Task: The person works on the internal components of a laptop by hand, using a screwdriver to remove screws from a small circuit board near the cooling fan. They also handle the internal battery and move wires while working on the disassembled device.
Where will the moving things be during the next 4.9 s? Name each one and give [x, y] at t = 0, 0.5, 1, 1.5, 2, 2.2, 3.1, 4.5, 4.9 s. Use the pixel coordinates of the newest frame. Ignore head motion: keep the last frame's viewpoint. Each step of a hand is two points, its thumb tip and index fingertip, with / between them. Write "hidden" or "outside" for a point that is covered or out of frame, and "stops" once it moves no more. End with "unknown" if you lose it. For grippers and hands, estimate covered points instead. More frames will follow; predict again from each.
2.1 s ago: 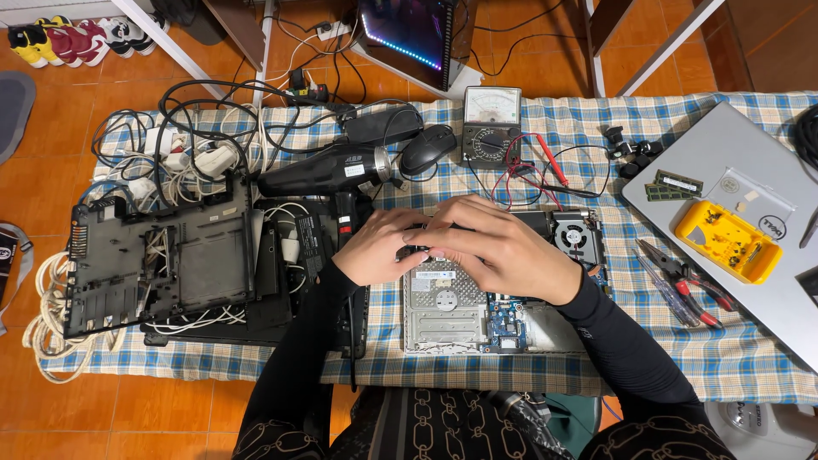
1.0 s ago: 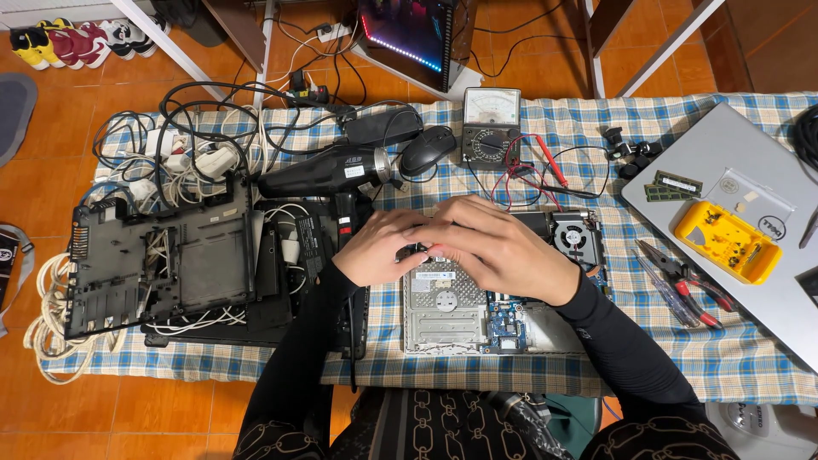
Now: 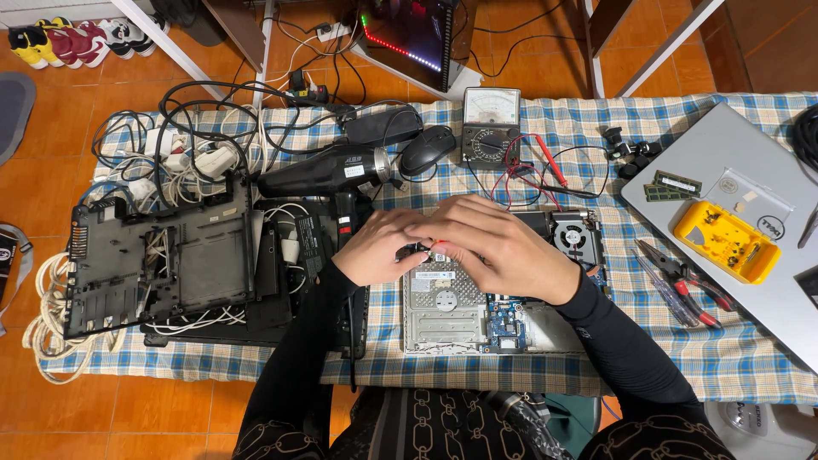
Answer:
small red-capped screwdriver: [438, 243] [433, 246] [456, 232] [458, 235] [459, 235] [459, 236] [462, 235] [433, 248] [431, 251]
left hand: [426, 258]/[431, 229] [429, 258]/[434, 226] [530, 442]/[506, 405] [581, 458]/[570, 431] [583, 457]/[577, 438] [582, 457]/[578, 439] [569, 403]/[563, 397] [429, 268]/[435, 244] [430, 263]/[420, 245]
right hand: [435, 254]/[413, 232] [436, 257]/[414, 234] [451, 246]/[433, 226] [451, 248]/[432, 230] [453, 248]/[434, 230] [453, 249]/[434, 231] [458, 247]/[439, 231] [439, 261]/[419, 242] [441, 262]/[418, 245]

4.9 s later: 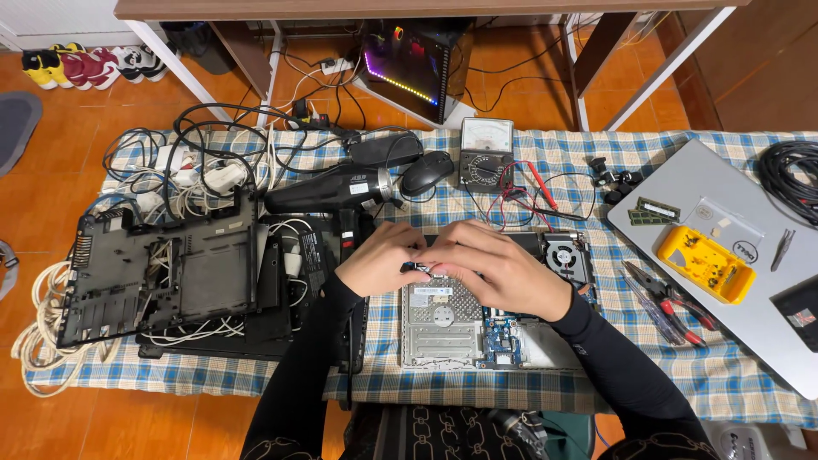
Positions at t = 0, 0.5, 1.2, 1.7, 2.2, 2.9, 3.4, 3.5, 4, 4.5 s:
small red-capped screwdriver: [432, 266] [437, 264] [435, 260] [437, 248] [434, 247] [436, 257] stops
right hand: [440, 277]/[420, 260] [443, 277]/[425, 254] [443, 274]/[425, 253] [437, 275]/[418, 253] [435, 277]/[419, 258] [439, 271]/[419, 249] [443, 265]/[418, 243] [439, 276]/[420, 252] stops

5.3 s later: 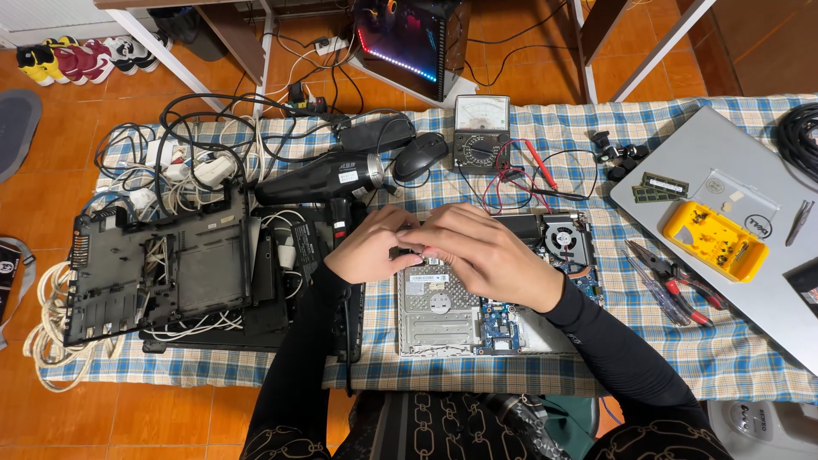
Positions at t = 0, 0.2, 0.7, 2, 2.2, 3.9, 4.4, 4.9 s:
left hand: [419, 264]/[423, 249] [418, 265]/[425, 252] [416, 265]/[424, 247] [381, 247]/[371, 241] [507, 399]/[526, 394] outside/[556, 420] [417, 243]/[417, 235] [422, 259]/[423, 251]

